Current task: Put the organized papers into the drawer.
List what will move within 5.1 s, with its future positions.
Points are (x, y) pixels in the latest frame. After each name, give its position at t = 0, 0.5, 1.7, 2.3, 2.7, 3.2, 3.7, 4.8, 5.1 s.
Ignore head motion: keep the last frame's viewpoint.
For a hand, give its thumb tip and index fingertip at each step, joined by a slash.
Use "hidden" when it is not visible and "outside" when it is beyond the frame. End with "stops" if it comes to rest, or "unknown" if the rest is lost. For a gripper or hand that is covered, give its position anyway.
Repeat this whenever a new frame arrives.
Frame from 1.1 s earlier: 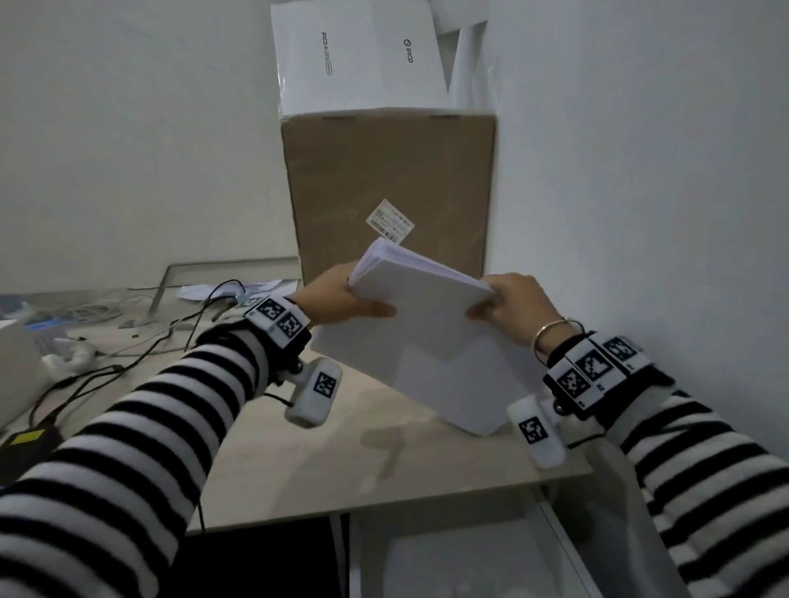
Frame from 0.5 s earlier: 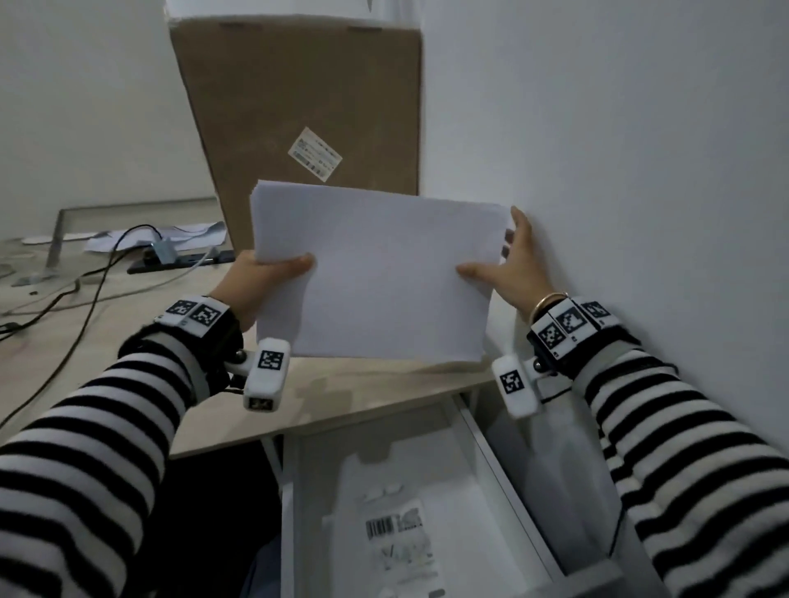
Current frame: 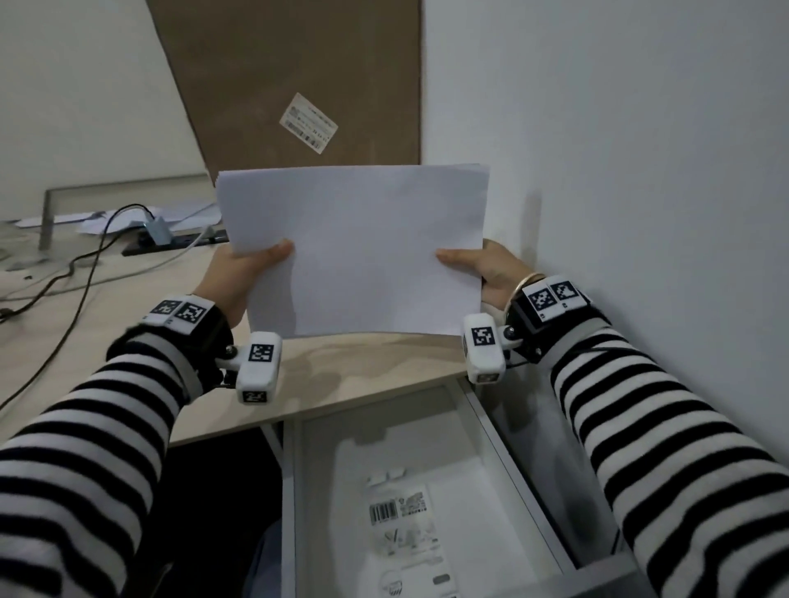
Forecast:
stack of white paper: (357, 250) (352, 259) (359, 245) (344, 285) (338, 149) (334, 224) (343, 229) outside outside
left hand: (290, 245)/(287, 235) (301, 278)/(298, 266) (284, 286)/(281, 289) (336, 252)/(323, 250) (299, 176)/(298, 175) (324, 267)/(318, 258) (332, 287)/(323, 280) (320, 584)/(352, 591) outside
right hand: (431, 256)/(435, 247) (420, 280)/(427, 274) (435, 264)/(438, 254) (424, 262)/(434, 235) (396, 213)/(405, 201) (390, 270)/(393, 258) (400, 290)/(403, 277) (549, 545)/(530, 515) outside/(562, 580)

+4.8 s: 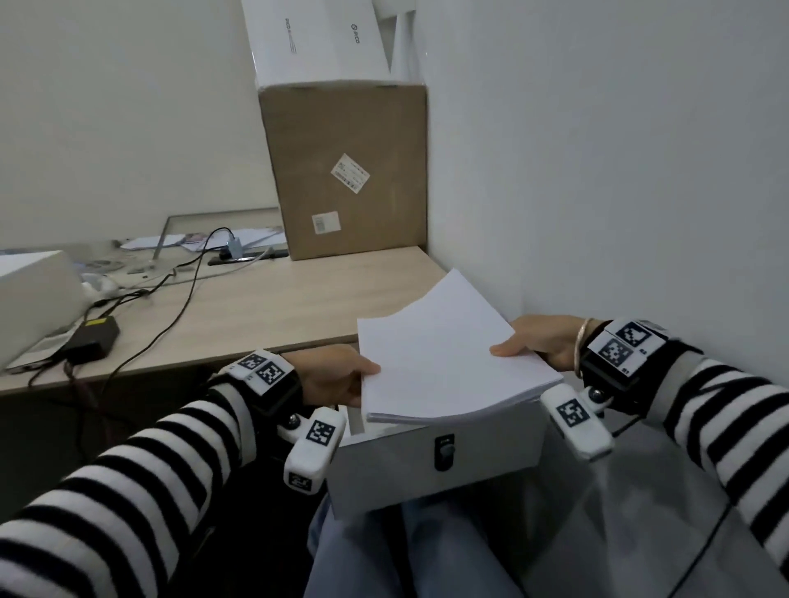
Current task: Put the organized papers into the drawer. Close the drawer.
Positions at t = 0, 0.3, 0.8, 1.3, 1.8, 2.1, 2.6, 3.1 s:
stack of white paper: (446, 358) (451, 404) (430, 392) (413, 369) (413, 386) (413, 386) (413, 386) hidden
white desk drawer: (438, 438) (438, 438) (438, 438) (438, 438) (438, 438) (429, 412) (419, 396) (409, 376)
left hand: (376, 372)/(392, 377) (382, 400)/(395, 409) (362, 408)/(368, 414) (370, 392)/(373, 396) (391, 373)/(390, 371) (433, 453)/(458, 431) (379, 451)/(409, 421) (354, 382)/(376, 356)
right hand: (493, 357)/(487, 358) (491, 392)/(507, 397) (473, 380)/(474, 380) (475, 368)/(469, 368) (487, 344)/(483, 344) (528, 417)/(528, 424) (469, 401)/(470, 390) (431, 358)/(445, 335)

